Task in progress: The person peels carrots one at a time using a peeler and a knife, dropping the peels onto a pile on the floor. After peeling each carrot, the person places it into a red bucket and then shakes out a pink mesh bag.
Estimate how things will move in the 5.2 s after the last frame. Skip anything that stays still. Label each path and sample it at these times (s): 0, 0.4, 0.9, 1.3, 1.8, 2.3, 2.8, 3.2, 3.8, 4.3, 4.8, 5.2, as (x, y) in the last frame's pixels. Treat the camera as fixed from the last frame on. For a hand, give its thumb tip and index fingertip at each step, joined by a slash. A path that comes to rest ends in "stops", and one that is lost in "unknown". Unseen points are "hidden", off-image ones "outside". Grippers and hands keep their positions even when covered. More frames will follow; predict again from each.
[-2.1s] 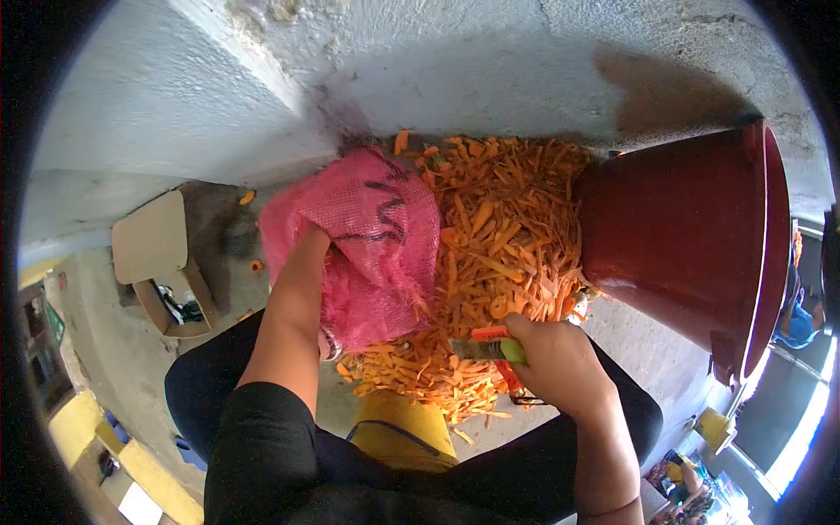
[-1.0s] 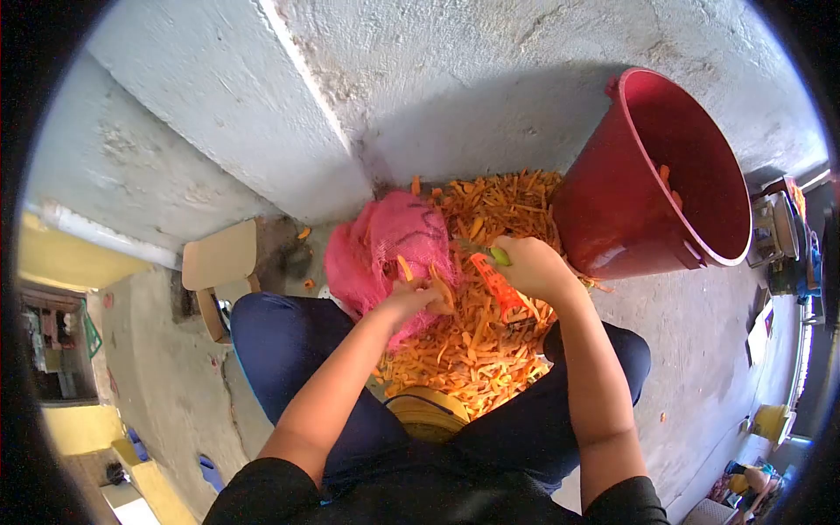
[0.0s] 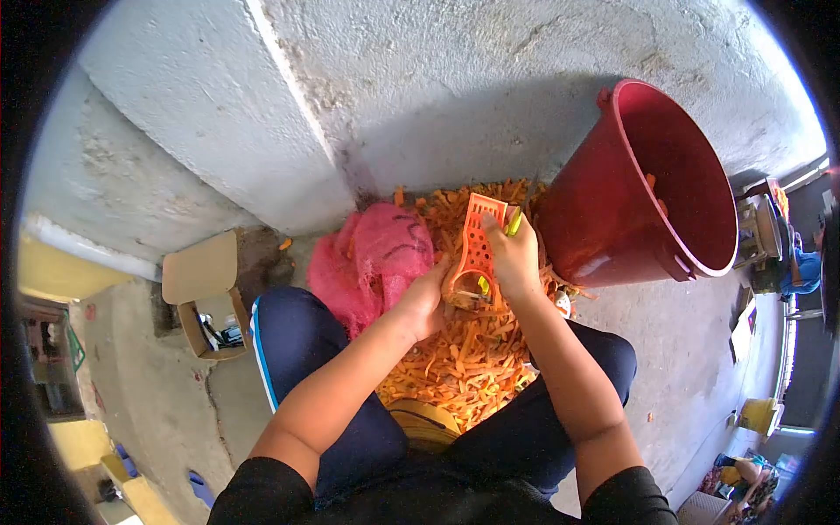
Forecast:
orange plastic peeler: (479, 247) (484, 240) (487, 241) (523, 217) (466, 251) (498, 226) (501, 227) (476, 248) (504, 224) (477, 248) (510, 220) (462, 252)
green-handled knife: (516, 220) (519, 219) (538, 216) (561, 205) (511, 225) (548, 210) (544, 210) (530, 222) (555, 208) (529, 223) (561, 204) (510, 234)
thick tapered carrot: (459, 289) (464, 297) (452, 297) (466, 318) (455, 300) (452, 299) (461, 305) (459, 301) (452, 303) (460, 299) (447, 293) (453, 301)
left hand: (449, 258)/(475, 263) (451, 262)/(477, 271) (445, 259)/(470, 269) (455, 275)/(479, 298) (444, 262)/(473, 268) (444, 263)/(471, 278) (451, 272)/(476, 302) (446, 262)/(475, 286) (445, 263)/(471, 288) (445, 261)/(477, 292) (441, 264)/(468, 282) (436, 258)/(467, 264)
right hand: (485, 215)/(486, 213) (499, 208)/(510, 209) (499, 208)/(504, 206) (533, 197)/(539, 199) (477, 218)/(482, 212) (512, 200)/(517, 199) (519, 199)/(527, 199) (490, 214)/(495, 207) (520, 195)/(524, 198) (490, 216)/(493, 211) (526, 194)/(528, 194) (476, 223)/(487, 213)

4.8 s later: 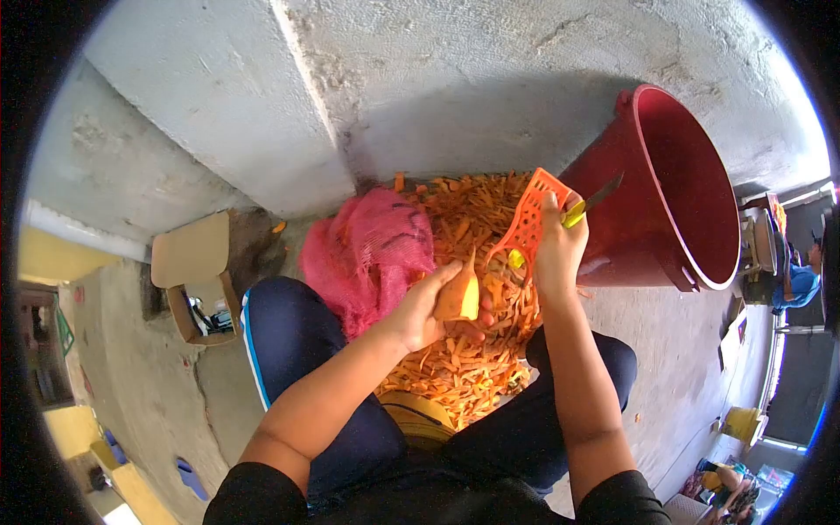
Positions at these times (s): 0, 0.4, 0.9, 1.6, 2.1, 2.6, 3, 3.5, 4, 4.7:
orange plastic peeler: (528, 220) (478, 252) (518, 226) (476, 258) (511, 227) (500, 234) (496, 240) (527, 217) (502, 254) (466, 318)
green-handled knife: (581, 209) (530, 237) (575, 215) (525, 233) (567, 214) (548, 221) (554, 222) (570, 212) (530, 233) (456, 282)
thick tapered carrot: (459, 294) (463, 301) (461, 296) (463, 304) (463, 299) (463, 308) (456, 296) (465, 306) (439, 278) (433, 280)
left hand: (454, 262)/(482, 284) (448, 255)/(479, 263) (454, 261)/(480, 272) (457, 258)/(484, 264) (454, 264)/(479, 281) (453, 268)/(481, 285) (445, 258)/(474, 270) (449, 261)/(481, 289) (454, 295)/(442, 265) (442, 295)/(432, 276)
right hand: (547, 195)/(548, 194) (496, 222)/(506, 212) (540, 199)/(542, 200) (492, 224)/(501, 215) (530, 201)/(534, 200) (526, 205)/(534, 203) (516, 208)/(520, 209) (546, 197)/(554, 199) (508, 231)/(514, 217) (458, 298)/(458, 282)

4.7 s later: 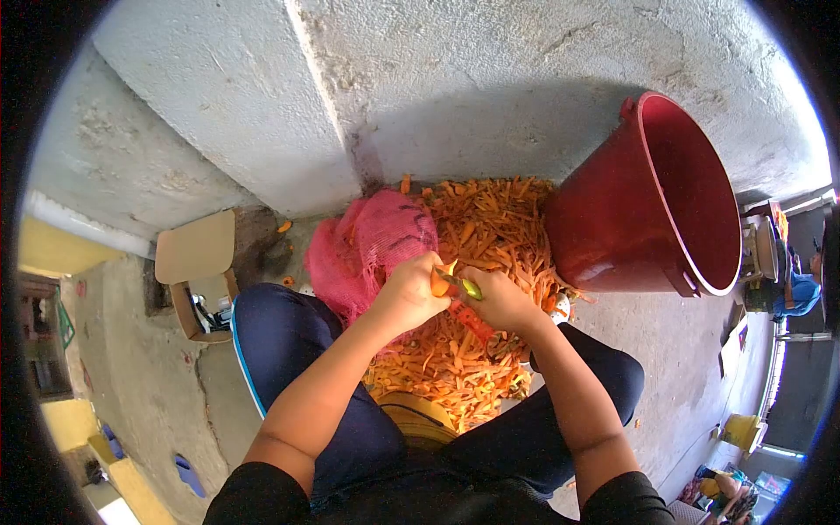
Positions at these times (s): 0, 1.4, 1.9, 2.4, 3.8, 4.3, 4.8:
orange plastic peeler: (471, 319) (464, 328) (469, 341) (469, 312) (460, 308) stops
green-handled knife: (462, 283) (462, 292) (475, 275) (488, 258) (457, 278) stops
thick tapered carrot: (440, 281) (444, 295) (456, 302) (456, 273) (438, 261) stops
left hand: (448, 296)/(439, 277) (450, 312)/(443, 297) (472, 310)/(467, 290) (457, 294)/(450, 255) (450, 275)/(438, 255) (448, 275)/(432, 258) (442, 273)/(429, 261)
right hand: (464, 299)/(464, 284) (456, 298)/(461, 286) (444, 297)/(436, 291) (467, 274)/(463, 266) (463, 287)/(471, 280) stops

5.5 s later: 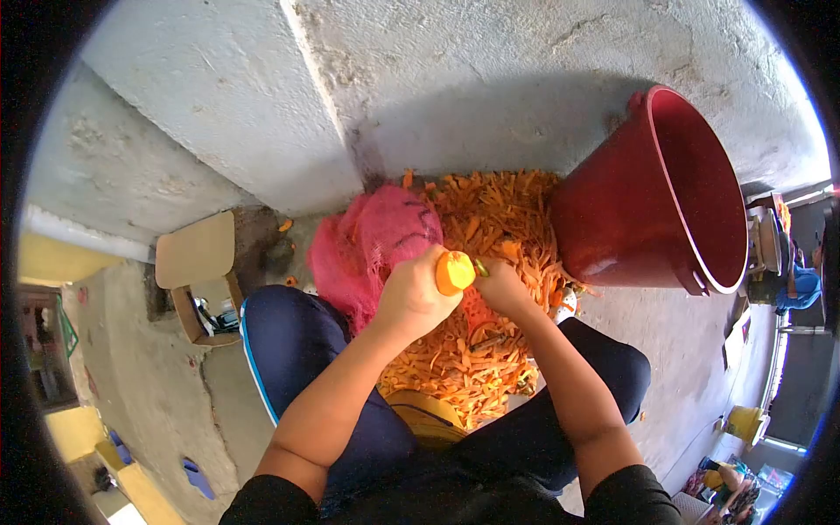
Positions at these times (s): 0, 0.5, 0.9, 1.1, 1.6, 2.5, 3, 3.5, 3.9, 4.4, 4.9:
orange plastic peeler: (469, 313) (469, 313) (471, 309) (472, 308) (497, 326) (534, 352) (526, 364) (543, 339) (563, 343) (574, 345) (583, 315)
green-handled knife: (479, 268) (468, 280) (479, 270) (482, 268) (481, 264) (509, 315) (521, 313) (551, 290) (561, 296) (575, 300) (592, 271)
thick tapered carrot: (453, 272) (452, 267) (464, 282) (449, 263) (471, 289) (468, 303) (506, 299) (516, 314) (502, 344) (786, 261) hidden
pink mesh bag: (373, 249) (373, 249) (373, 249) (373, 249) (373, 249) (373, 249) (373, 249) (373, 249) (373, 249) (373, 249) (381, 266)
left hand: (462, 283)/(452, 265) (451, 273)/(442, 260) (461, 293)/(455, 270) (444, 274)/(437, 256) (461, 293)/(464, 276) (478, 328)/(468, 315) (524, 314)/(516, 294) (533, 327)/(526, 308) (498, 357)/(497, 338) (696, 246)/(699, 195) (389, 292)/(388, 285)
right hand: (473, 276)/(479, 276) (470, 288)/(475, 284) (469, 278)/(474, 276) (471, 278)/(478, 277) (476, 277)/(483, 278) (524, 322)/(527, 319) (532, 329)/(537, 319) (550, 304)/(555, 301) (565, 305)/(566, 304) (579, 313)/(578, 305) (587, 280)/(593, 275)

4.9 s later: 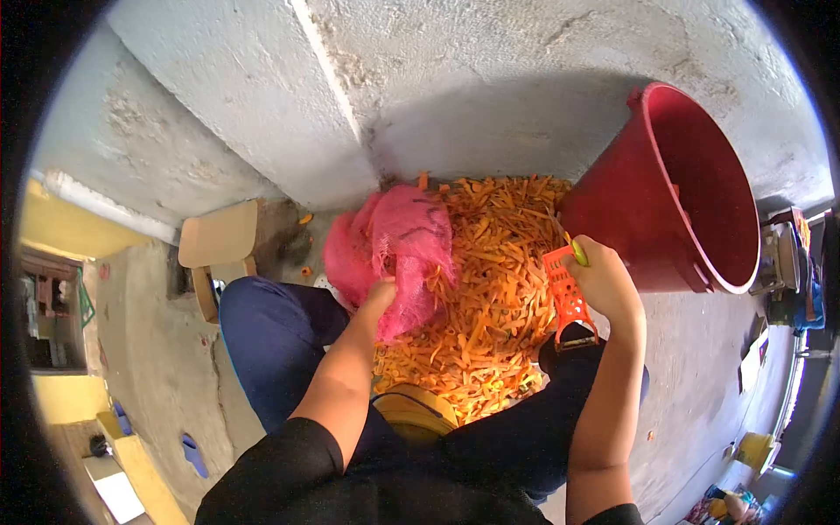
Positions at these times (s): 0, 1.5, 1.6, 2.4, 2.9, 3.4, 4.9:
orange plastic peeler: (567, 297) (493, 253) (491, 251) (485, 253) (491, 258) (494, 266) (510, 234)
green-handled knife: (576, 251) (498, 226) (496, 225) (492, 235) (496, 241) (496, 232) (564, 227)
slender carrot: hidden hidden hidden hidden hidden (379, 268) (466, 293)
pink mesh bag: (390, 257) (380, 250) (380, 248) (381, 252) (380, 254) (377, 247) (371, 251)
left hand: (395, 284)/(396, 278) (355, 237)/(349, 234) (353, 231)/(347, 229) (357, 242)/(352, 242) (358, 252)/(355, 255) (384, 266)/(380, 269) (461, 268)/(485, 266)
right hand: (570, 259)/(578, 256) (498, 233)/(500, 222) (496, 231)/(498, 221) (490, 239)/(492, 228) (494, 243)/(497, 234) (494, 237)/(506, 232) (549, 203)/(553, 205)

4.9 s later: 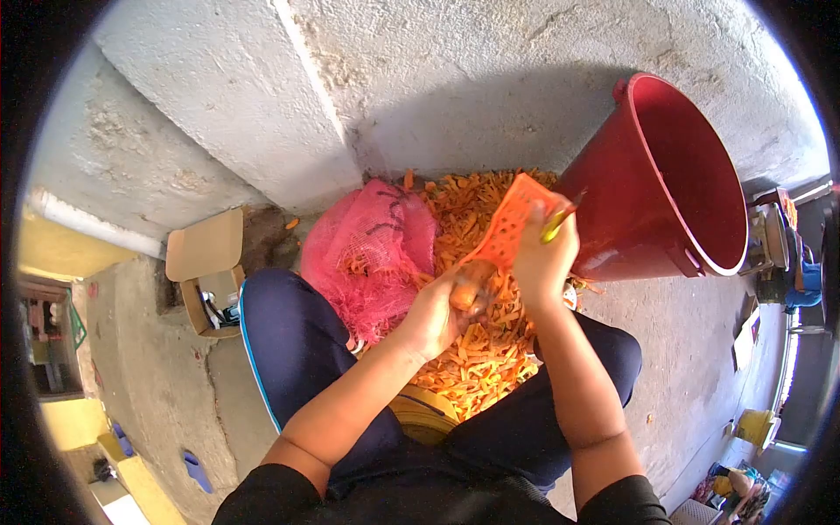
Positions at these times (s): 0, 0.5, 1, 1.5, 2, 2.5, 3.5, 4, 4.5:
orange plastic peeler: (507, 230) (498, 243) (523, 217) (482, 250) (549, 203) (475, 255) (490, 240) (510, 227) (555, 201)
green-handled knife: (559, 220) (557, 230) (573, 207) (540, 236) (605, 197) (528, 241) (542, 226) (572, 215) (610, 198)
slender carrot: (465, 291) (458, 294) (465, 287) (454, 285) (459, 296) (456, 298) (453, 298) (449, 298) (455, 302)
left hand: (458, 267)/(482, 264) (455, 265)/(485, 268) (453, 268)/(481, 284) (445, 259)/(479, 271) (448, 265)/(479, 287) (441, 264)/(476, 269) (436, 257)/(474, 286) (442, 264)/(469, 289) (447, 271)/(474, 297)
right hand: (543, 198)/(548, 199) (528, 211)/(530, 206) (556, 191)/(561, 194) (509, 216)/(513, 209) (574, 182)/(570, 189) (498, 221)/(504, 211) (524, 204)/(528, 202) (539, 195)/(534, 194) (576, 183)/(572, 186)

